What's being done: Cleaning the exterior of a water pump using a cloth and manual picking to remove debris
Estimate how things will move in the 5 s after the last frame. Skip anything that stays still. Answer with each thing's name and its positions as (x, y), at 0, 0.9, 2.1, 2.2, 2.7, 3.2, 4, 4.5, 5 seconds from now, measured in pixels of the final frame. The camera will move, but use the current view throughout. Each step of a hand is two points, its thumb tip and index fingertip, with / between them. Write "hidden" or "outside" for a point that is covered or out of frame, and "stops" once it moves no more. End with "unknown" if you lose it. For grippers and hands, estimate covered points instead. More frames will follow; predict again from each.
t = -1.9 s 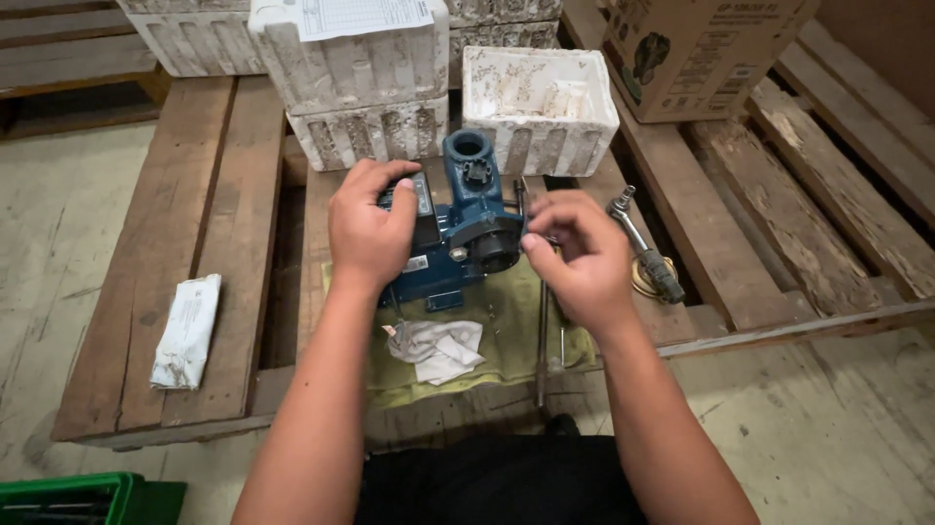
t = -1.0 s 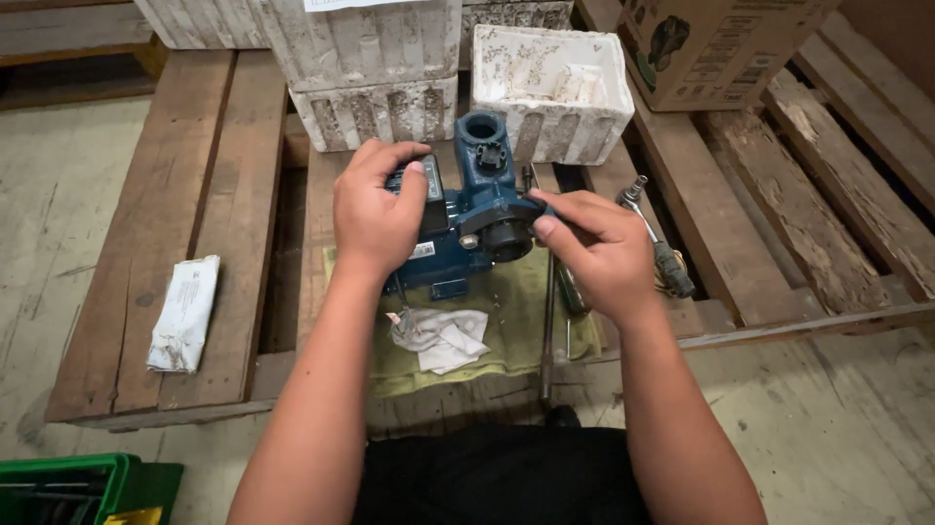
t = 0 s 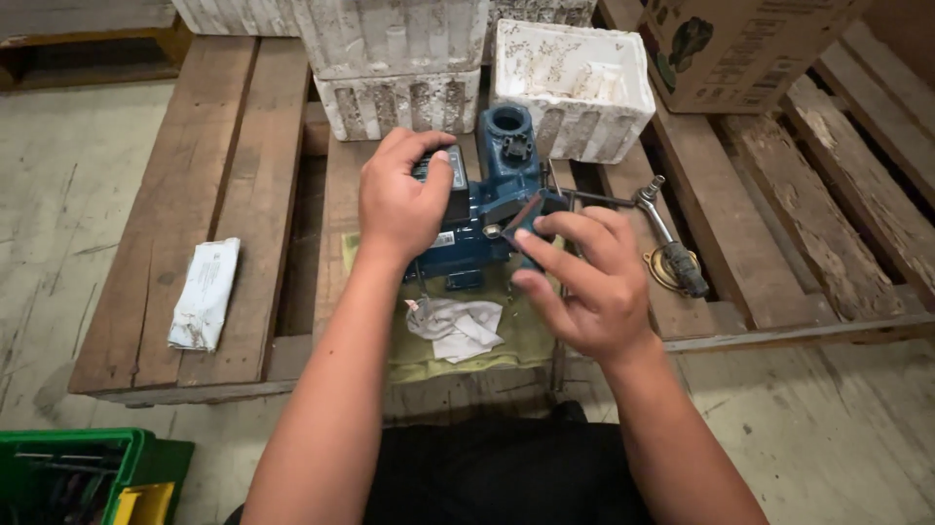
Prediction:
blue and brown sandpaper scrap: (526, 216) (577, 254) (526, 260) (529, 299) (508, 262) (492, 267) (475, 288) (455, 287) (454, 288)
right hand: (518, 258)/(522, 241) (562, 262)/(577, 257) (521, 285)/(514, 273) (550, 278)/(539, 271) (502, 275)/(505, 253) (493, 294)/(496, 289) (478, 303)/(482, 288) (466, 297)/(454, 282) (471, 298)/(459, 281)

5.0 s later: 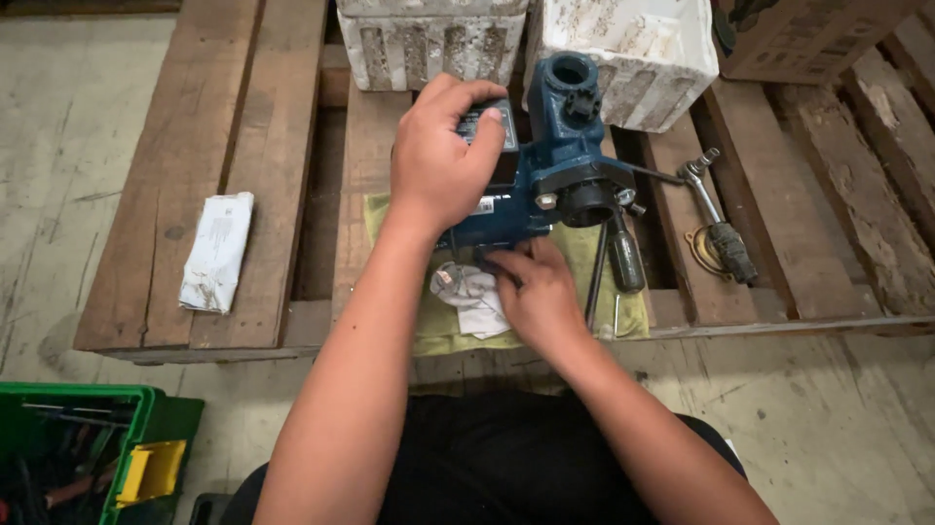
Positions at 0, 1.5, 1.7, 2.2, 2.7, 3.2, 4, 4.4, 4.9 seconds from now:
blue water pump: (514, 172) (513, 170) (511, 168) (511, 169) (512, 172) (513, 168) (514, 179) (504, 173) (534, 224)
blue and brown sandpaper scrap: (484, 260) hidden hidden hidden hidden hidden (558, 272) (570, 232) (594, 155)
left hand: (491, 112)/(504, 95) (489, 112)/(503, 96) (490, 113)/(502, 96) (490, 113)/(502, 97) (491, 113)/(504, 94) (490, 114)/(503, 96) (477, 104)/(501, 100) (468, 112)/(488, 102) (494, 163)/(499, 134)
right hand: (501, 272)/(490, 252) (499, 271)/(491, 256) (494, 263)/(489, 259) (494, 266)/(493, 260) (491, 266)/(495, 263) (498, 264)/(504, 263) (548, 281)/(543, 273) (634, 196)/(610, 183) (685, 180)/(576, 176)

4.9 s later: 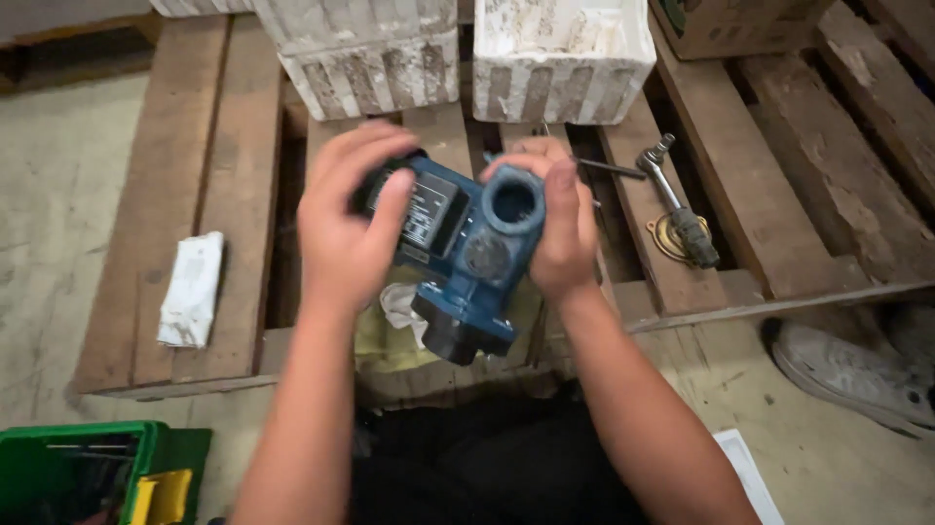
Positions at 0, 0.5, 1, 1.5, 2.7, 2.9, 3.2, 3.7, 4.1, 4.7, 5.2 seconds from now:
blue water pump: (441, 233) (455, 217) (428, 201) (431, 194) (404, 183) (404, 183) (413, 178) (415, 181) (410, 180) (418, 185) (413, 177)
blue and brown sandpaper scrap: (494, 160) (497, 170) (500, 180) (503, 190) (500, 245) (590, 159) (462, 217) (463, 217) (455, 217) (486, 247) (469, 206)
left hand: (396, 180)/(396, 152) (421, 282)/(410, 260) (340, 184)/(366, 199) (420, 188)/(422, 156) (472, 251)/(479, 273) (445, 232)/(436, 205) (492, 245)/(432, 179) stops
right hand: (576, 176)/(488, 181) (599, 240)/(528, 214) (525, 212)/(477, 183) (511, 196)/(509, 177) (514, 280)/(506, 234) (579, 177)/(578, 173) (497, 212)/(475, 201) (494, 215)/(478, 202) (494, 232)/(479, 207) (534, 240)/(506, 232) (504, 223)/(488, 201)

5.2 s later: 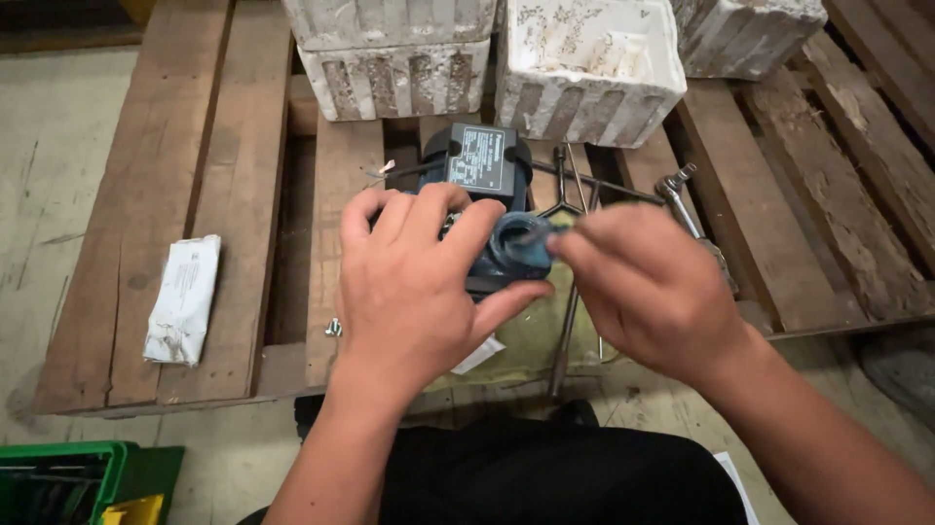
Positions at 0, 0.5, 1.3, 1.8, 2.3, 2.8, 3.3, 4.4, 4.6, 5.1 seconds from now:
blue water pump: (470, 206) (472, 207) (468, 207) (476, 215) (440, 235) (416, 235) (410, 231) stops
blue and brown sandpaper scrap: (535, 242) (526, 240) (492, 234) (600, 156) (589, 187) (509, 209) (455, 222) (468, 204) (448, 266) (532, 184)
left hand: (553, 284)/(493, 216) (548, 289)/(490, 216) (543, 282)/(456, 177) (538, 267)/(502, 192) (388, 308)/(360, 232) (312, 319)/(312, 248) (293, 319)/(302, 251) (308, 326)/(310, 256) (317, 307)/(320, 225) (290, 269)/(242, 175)
right hand: (573, 264)/(556, 238) (568, 261)/(553, 248) (509, 238)/(504, 231) (616, 178)/(609, 169) (593, 208)/(592, 193) (522, 236)/(508, 219) (483, 247)/(454, 241) (489, 238)/(465, 224) (474, 277)/(459, 265) (530, 189)/(523, 182)

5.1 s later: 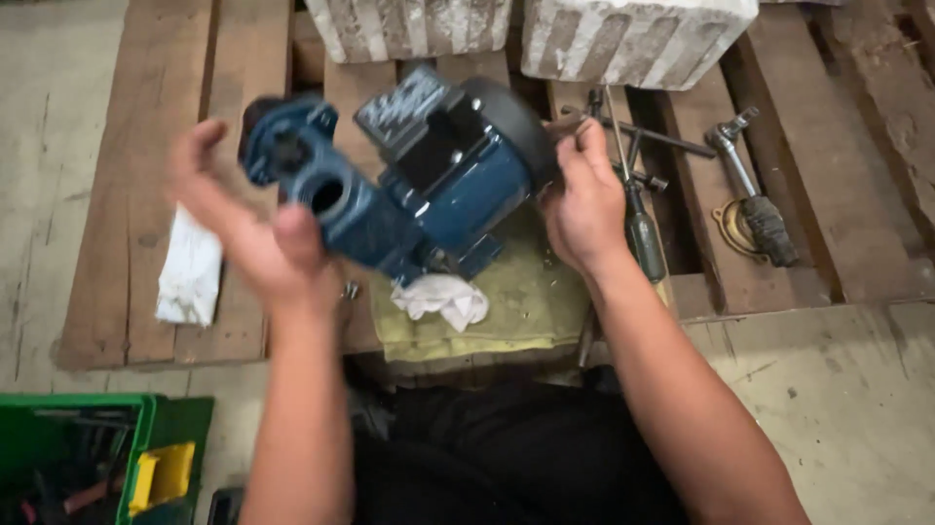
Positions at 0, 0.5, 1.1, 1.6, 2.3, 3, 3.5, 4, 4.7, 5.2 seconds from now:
blue water pump: (424, 190) (460, 195) (463, 160) (479, 162) stops
blue and brown sandpaper scrap: (567, 131) (624, 130) (609, 130) (635, 145) (478, 203) (536, 308) (539, 319) stops
white rag: (440, 299) (440, 299) (440, 299) (440, 299) (440, 299) (457, 298) (538, 319) (392, 339) (406, 330) (415, 296)
left hand: (290, 231)/(235, 121) (230, 124)/(322, 82) (412, 130)/(341, 64) (417, 155)/(379, 97) (469, 198)/(479, 222) (434, 309)/(437, 303) (468, 327)/(470, 319) (413, 345)/(402, 326) (406, 309)/(392, 299) (406, 294)/(398, 265)
right hand: (564, 137)/(556, 129) (625, 138)/(612, 146) (605, 148)/(606, 140) (636, 158)/(628, 161) (537, 249)/(538, 197) (526, 326)/(527, 298) (573, 300)/(574, 270) (672, 209)/(671, 218) (646, 286)/(698, 307) (680, 210)/(725, 249)

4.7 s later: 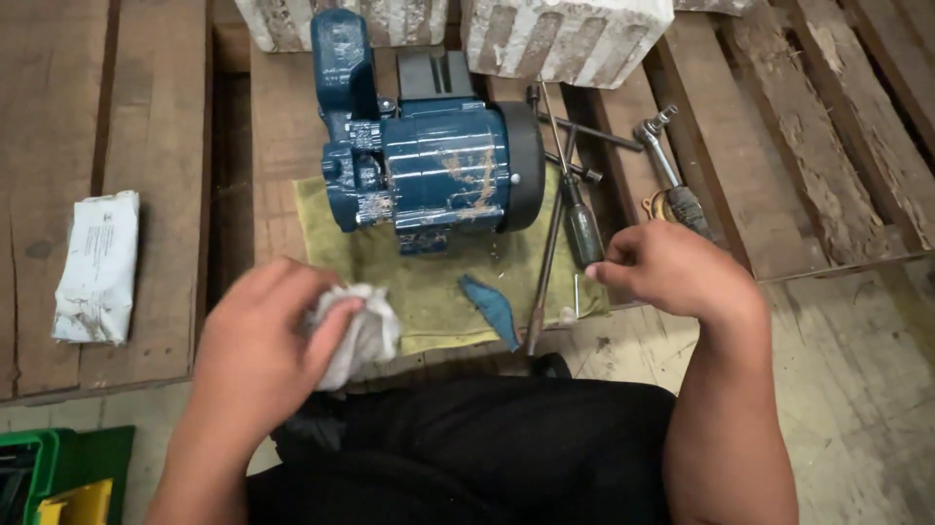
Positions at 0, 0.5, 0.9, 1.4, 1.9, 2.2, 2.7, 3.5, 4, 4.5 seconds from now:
blue and brown sandpaper scrap: (491, 309) (491, 309) (487, 309) (452, 328) (498, 116) (491, 146) (455, 143) (496, 174) (476, 104) (500, 118)
white rag: (355, 330) (363, 293) (359, 291) (309, 273) stops
left hand: (354, 308)/(338, 299) (353, 293)/(343, 263) (347, 301)/(325, 286) (458, 340)/(458, 318) (480, 247)/(438, 172) (475, 219)/(412, 121) (474, 224)/(415, 121) (475, 225)/(402, 124) stops
right hand: (588, 273)/(635, 290) (615, 199)/(656, 234) (502, 311)/(508, 295) (471, 323)/(458, 312) (530, 132)/(519, 120) (482, 185)/(472, 173) (458, 186)/(440, 174) (511, 201)/(493, 204) (492, 139)/(471, 104) (495, 100)/(509, 99)

